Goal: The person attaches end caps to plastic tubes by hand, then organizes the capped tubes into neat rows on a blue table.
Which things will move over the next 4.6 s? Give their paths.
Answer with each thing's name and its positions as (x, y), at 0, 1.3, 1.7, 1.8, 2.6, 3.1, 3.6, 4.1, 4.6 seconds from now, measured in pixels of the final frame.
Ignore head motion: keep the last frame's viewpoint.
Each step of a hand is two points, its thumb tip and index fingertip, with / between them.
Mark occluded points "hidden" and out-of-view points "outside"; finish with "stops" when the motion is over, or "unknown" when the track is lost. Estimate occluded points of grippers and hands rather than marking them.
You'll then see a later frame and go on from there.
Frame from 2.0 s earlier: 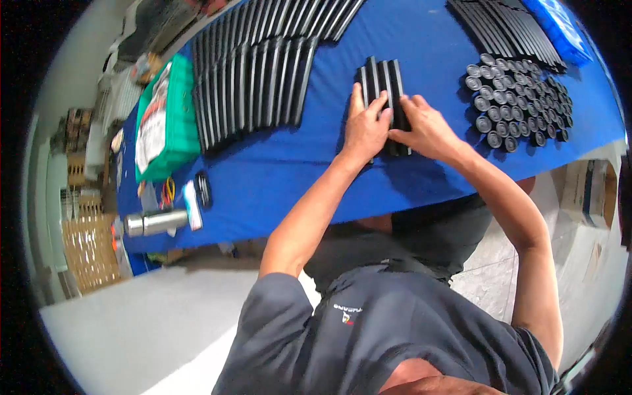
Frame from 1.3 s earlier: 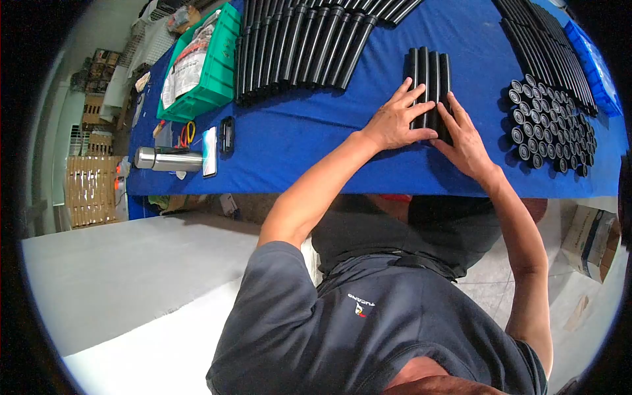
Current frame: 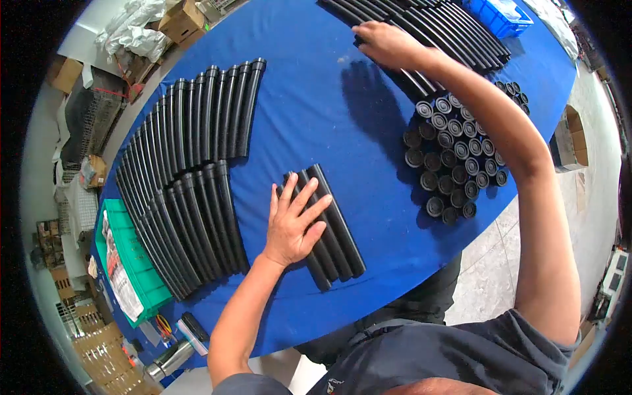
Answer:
bunch of black plastic tubes: (346, 13) (337, 13) (329, 13) (321, 16) (311, 82) (352, 181) (360, 214) (357, 204) (357, 204)
black plastic tube: hidden hidden hidden hidden (353, 9) (353, 9) (353, 9) (343, 10) (307, 34)
right hand: (361, 48)/(356, 29) (342, 24)/(341, 9) (327, 23)/(328, 11) (315, 22)/(315, 12) (317, 104)/(312, 83) (361, 209)/(354, 179) (380, 224)/(372, 200) (359, 23)/(356, 20) (306, 54)/(308, 49)

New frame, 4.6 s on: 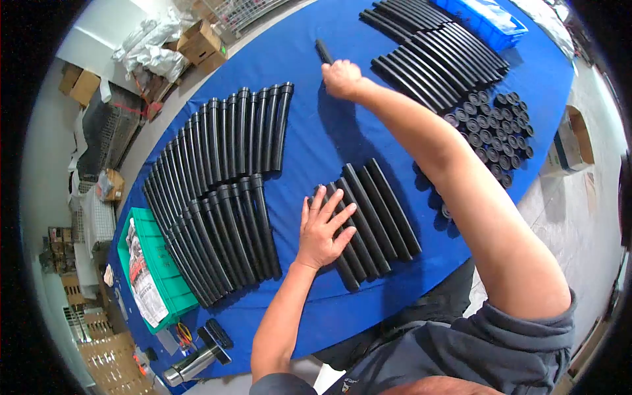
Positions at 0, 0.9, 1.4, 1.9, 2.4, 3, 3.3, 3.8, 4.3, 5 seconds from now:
black plastic tube: (340, 259) (339, 257) (326, 231) (318, 194) (312, 225) (347, 285) (348, 282) (347, 282) (351, 311) (334, 316)
bunch of black plastic tubes: (355, 230) (354, 229) (351, 231) (342, 189) stops
bunch of black plastic tubes: (381, 210) (385, 216) (382, 215) (372, 173) (379, 180) stops
black plastic tube: (329, 61) (406, 216) (404, 214) (395, 170) (402, 172) stops
round black end cap: hidden hidden hidden hidden (467, 236) (454, 216) (448, 221) (402, 255) stops
left hand: (353, 229)/(354, 207) (346, 225)/(337, 201) (383, 272)/(378, 245) (375, 230)/(364, 195) (334, 251)/(324, 239) (365, 309)/(363, 299) (365, 307)/(362, 299) (348, 310)/(360, 297) (355, 325)/(354, 316) (341, 326)/(335, 317)
right hand: (329, 80)/(331, 75) (419, 245)/(418, 223) (391, 269)/(386, 242) (380, 228)/(373, 199) (402, 301)/(403, 288) (448, 223)/(448, 205) (450, 226)/(446, 213) (411, 278)/(410, 262) (382, 295)/(373, 288) (375, 327)/(354, 318)

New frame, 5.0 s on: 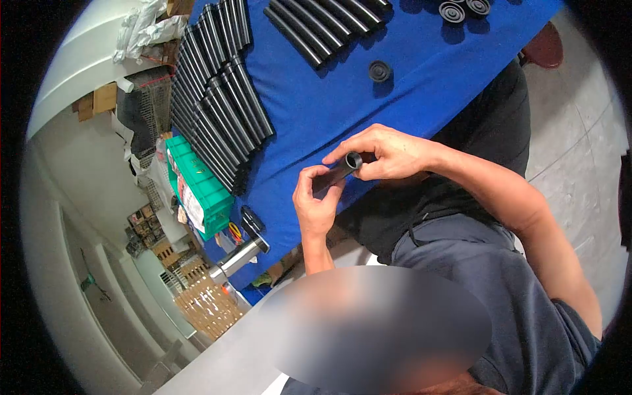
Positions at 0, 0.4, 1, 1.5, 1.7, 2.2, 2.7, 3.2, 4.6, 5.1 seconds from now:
black plastic tube: (337, 173) (334, 166) (327, 167) (332, 173) (334, 171) (329, 174) (287, 168) (289, 162) (293, 158) (297, 156)
round black end cap: (379, 71) (379, 71) (379, 71) (379, 71) (379, 71) (379, 71) (365, 81) (326, 120) (334, 121) (336, 122)
left hand: (336, 182)/(324, 170) (342, 177)/(326, 159) (324, 190)/(315, 184) (342, 184)/(330, 171) (342, 182)/(331, 163) (316, 179)/(329, 159) (297, 155)/(291, 143) stops
right hand: (359, 175)/(328, 162) (346, 178)/(324, 151) (348, 174)/(330, 152) (346, 182)/(322, 155) (347, 180)/(327, 155) (353, 185)/(344, 156) (374, 96)/(355, 75) (329, 132)/(318, 113) (332, 139)/(323, 120) (329, 141)/(315, 121)

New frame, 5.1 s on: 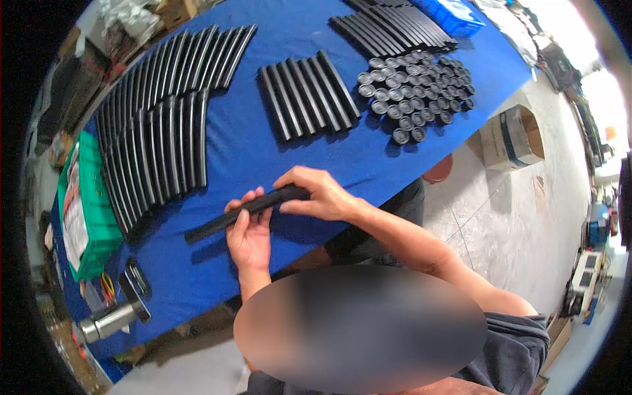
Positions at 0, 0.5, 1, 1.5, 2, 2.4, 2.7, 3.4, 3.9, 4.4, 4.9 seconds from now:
round black end cap: (299, 192) (300, 191) (299, 193) (298, 194) (298, 193) (296, 191) (298, 200) (304, 206) (308, 209) stops
right hand: (284, 206)/(278, 185) (287, 206)/(282, 186) (285, 208)/(283, 189) (286, 209)/(283, 190) (283, 205)/(279, 187) (283, 205)/(282, 189) (285, 210)/(281, 192) (292, 215)/(287, 197) stops

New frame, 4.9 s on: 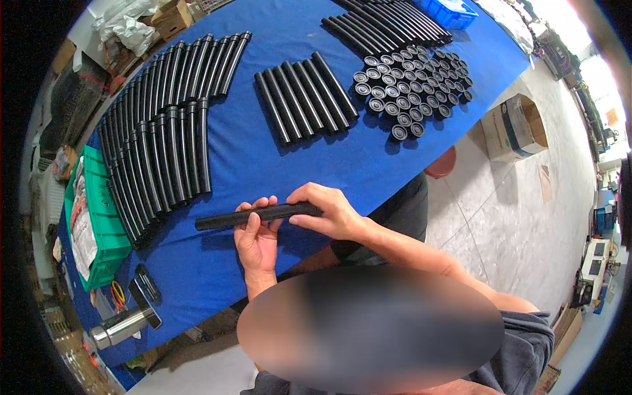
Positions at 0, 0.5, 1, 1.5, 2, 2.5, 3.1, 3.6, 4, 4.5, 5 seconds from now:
right hand: (294, 219)/(290, 199) (295, 218)/(289, 199) (301, 224)/(295, 204) (302, 221)/(299, 202) (299, 220)/(296, 199) (302, 216)/(298, 192) (304, 214)/(300, 194) (301, 222)/(295, 200) (302, 214)/(302, 200) (302, 219)/(298, 198) (306, 216)/(302, 198)

